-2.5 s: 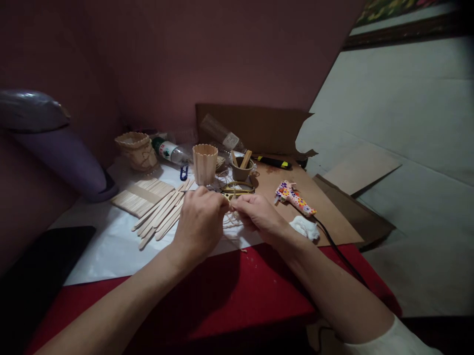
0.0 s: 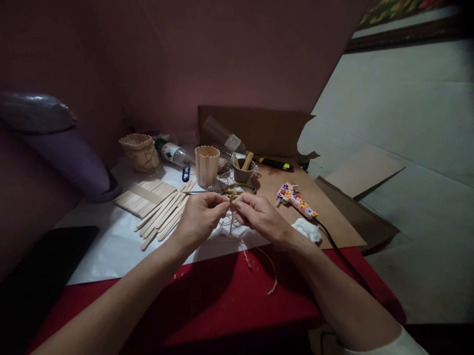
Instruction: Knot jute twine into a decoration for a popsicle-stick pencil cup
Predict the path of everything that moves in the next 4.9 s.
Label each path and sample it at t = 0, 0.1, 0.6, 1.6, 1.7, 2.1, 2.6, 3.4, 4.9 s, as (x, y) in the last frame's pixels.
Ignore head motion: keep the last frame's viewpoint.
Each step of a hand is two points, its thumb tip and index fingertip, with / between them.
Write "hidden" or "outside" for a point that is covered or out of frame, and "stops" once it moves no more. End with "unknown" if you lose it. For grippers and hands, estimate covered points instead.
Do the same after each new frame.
jute twine: (232, 215) (231, 215) (231, 216) (222, 211) (222, 211) (227, 212) (231, 215) (229, 210) (239, 213)
left hand: (236, 203)/(232, 207) (236, 203)/(230, 208) (236, 207)/(230, 211) (218, 194)/(214, 198) (216, 193)/(210, 197) (212, 190)/(204, 193) (238, 202)/(231, 207) (222, 192)/(214, 198) (244, 222)/(243, 230)
right hand: (234, 203)/(238, 216) (234, 203)/(236, 214) (235, 209)/(235, 212) (222, 232)/(229, 235) (225, 222)/(233, 228) (290, 169)/(295, 180) (230, 199)/(227, 199) (301, 181)/(296, 155) (235, 197)/(237, 209)

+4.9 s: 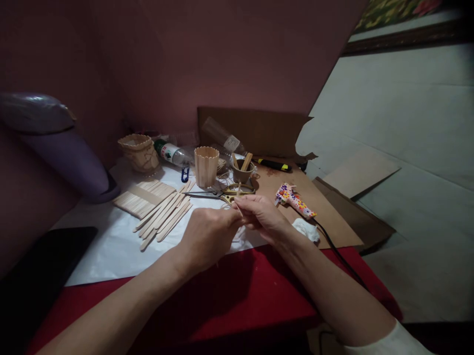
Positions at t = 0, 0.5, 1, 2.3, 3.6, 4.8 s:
jute twine: (238, 213) (231, 215) (232, 218) (225, 217) (231, 215) (235, 216)
left hand: (243, 223)/(242, 230) (233, 200)/(234, 207) (233, 206)/(233, 211) (217, 194)/(212, 198) (233, 205)/(228, 212) (237, 206)/(238, 209)
right hand: (234, 198)/(237, 209) (232, 208)/(237, 215) (235, 209)/(239, 218) (225, 231)/(231, 239) (230, 205)/(239, 220) (232, 206)/(237, 217)

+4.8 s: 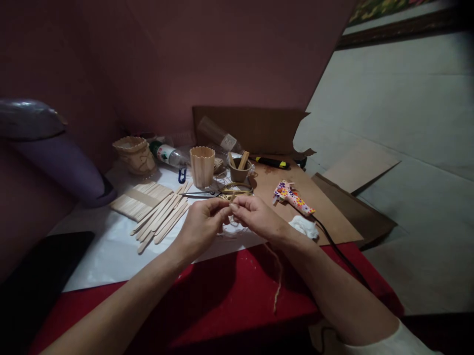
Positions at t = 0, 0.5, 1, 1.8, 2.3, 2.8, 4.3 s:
jute twine: (232, 216) (229, 219) (222, 218) (227, 216) (229, 218) (231, 214) (221, 205)
left hand: (233, 206)/(235, 209) (230, 207)/(226, 217) (222, 201)/(218, 210) (229, 199)/(221, 209) (234, 201)/(224, 214) (231, 203)/(226, 208) (208, 199)/(215, 198)
right hand: (228, 206)/(233, 217) (233, 210)/(234, 222) (225, 217)/(235, 227) (224, 204)/(223, 205) (226, 209)/(235, 218) (235, 196)/(235, 207) (233, 209)/(234, 217)

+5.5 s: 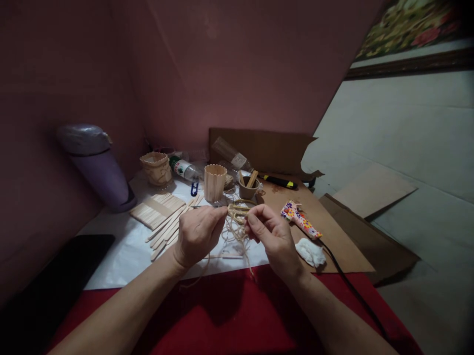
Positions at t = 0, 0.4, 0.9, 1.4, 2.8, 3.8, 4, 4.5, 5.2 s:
jute twine: (236, 222) (238, 230) (239, 231) (239, 230) (238, 231) (237, 230) (236, 230) (247, 228) (239, 229)
left hand: (224, 216)/(228, 214) (240, 217)/(232, 226) (240, 218)/(233, 226) (241, 219)/(233, 228) (240, 222)/(235, 229) (240, 224)/(236, 229) (235, 221)/(234, 225) (243, 242)/(242, 249) (241, 223)/(245, 222)
right hand: (250, 214)/(248, 222) (242, 215)/(240, 222) (242, 218)/(244, 227) (242, 215)/(242, 225) (237, 223)/(241, 234) (235, 223)/(241, 235) (237, 221)/(243, 234) (246, 209)/(249, 219) (238, 219)/(242, 230)

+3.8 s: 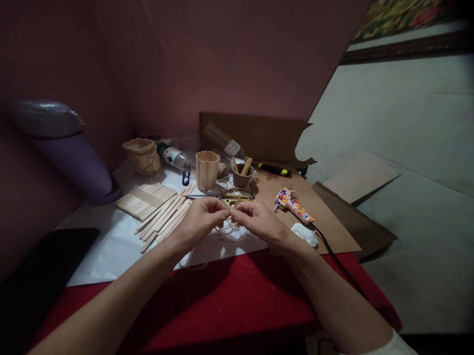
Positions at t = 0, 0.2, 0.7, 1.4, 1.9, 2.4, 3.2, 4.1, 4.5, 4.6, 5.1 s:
jute twine: (230, 218) (230, 219) (241, 215) (233, 217) (230, 218) (232, 217) (223, 213) (235, 217) (233, 219) (233, 219) (241, 218)
left hand: (234, 212)/(230, 217) (228, 210)/(228, 213) (237, 230)/(236, 236) (234, 210)/(239, 210) (234, 211)/(232, 219) (234, 213)/(227, 219) (204, 191)/(196, 195) (239, 207)/(232, 216) (236, 209)/(234, 216) (233, 210)/(232, 215) (246, 244)/(246, 254)
right hand: (228, 211)/(235, 223) (230, 209)/(237, 221) (240, 197)/(243, 206) (231, 207)/(236, 217) (236, 213)/(234, 222) (242, 215)/(237, 217) (264, 206)/(266, 213) (234, 204)/(237, 218) (233, 210)/(241, 221) (234, 209)/(241, 220) (237, 203)/(242, 212)

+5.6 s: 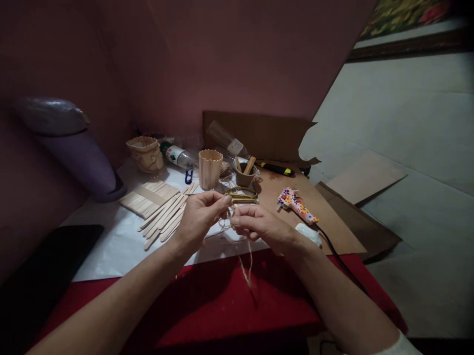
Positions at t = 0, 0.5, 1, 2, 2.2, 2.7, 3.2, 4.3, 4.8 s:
left hand: (234, 198)/(230, 207) (222, 197)/(215, 207) (235, 206)/(235, 213) (233, 214)/(227, 220) (235, 213)/(228, 219) (235, 216)/(229, 224) (232, 213)/(228, 219) (225, 198)/(216, 204) (236, 205)/(229, 214)
right hand: (232, 222)/(240, 229) (230, 218)/(239, 226) (234, 207)/(240, 217) (238, 210)/(239, 223) (236, 213)/(237, 221) (240, 217)/(234, 222) (244, 217)/(245, 221) (242, 200)/(238, 204) (231, 209)/(232, 222)

